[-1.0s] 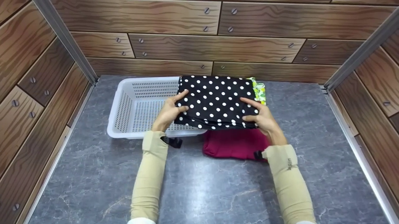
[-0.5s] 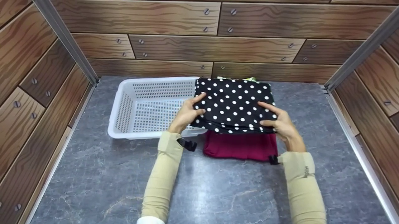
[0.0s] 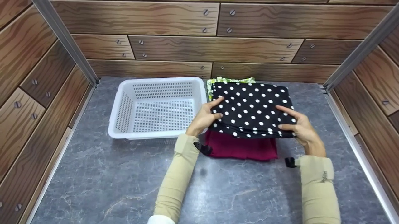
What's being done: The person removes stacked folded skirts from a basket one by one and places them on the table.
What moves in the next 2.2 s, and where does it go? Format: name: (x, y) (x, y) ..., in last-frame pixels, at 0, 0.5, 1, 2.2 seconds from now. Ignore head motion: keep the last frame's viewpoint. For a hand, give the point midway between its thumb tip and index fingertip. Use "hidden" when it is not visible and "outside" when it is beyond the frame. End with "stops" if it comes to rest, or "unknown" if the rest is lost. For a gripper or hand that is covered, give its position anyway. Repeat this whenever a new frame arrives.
black polka-dot folded skirt: (252, 110) (268, 116) (288, 119) (306, 139)
left hand: (228, 110) (243, 117) (263, 121) (292, 149)
right hand: (280, 120) (296, 127) (317, 131) (335, 143)

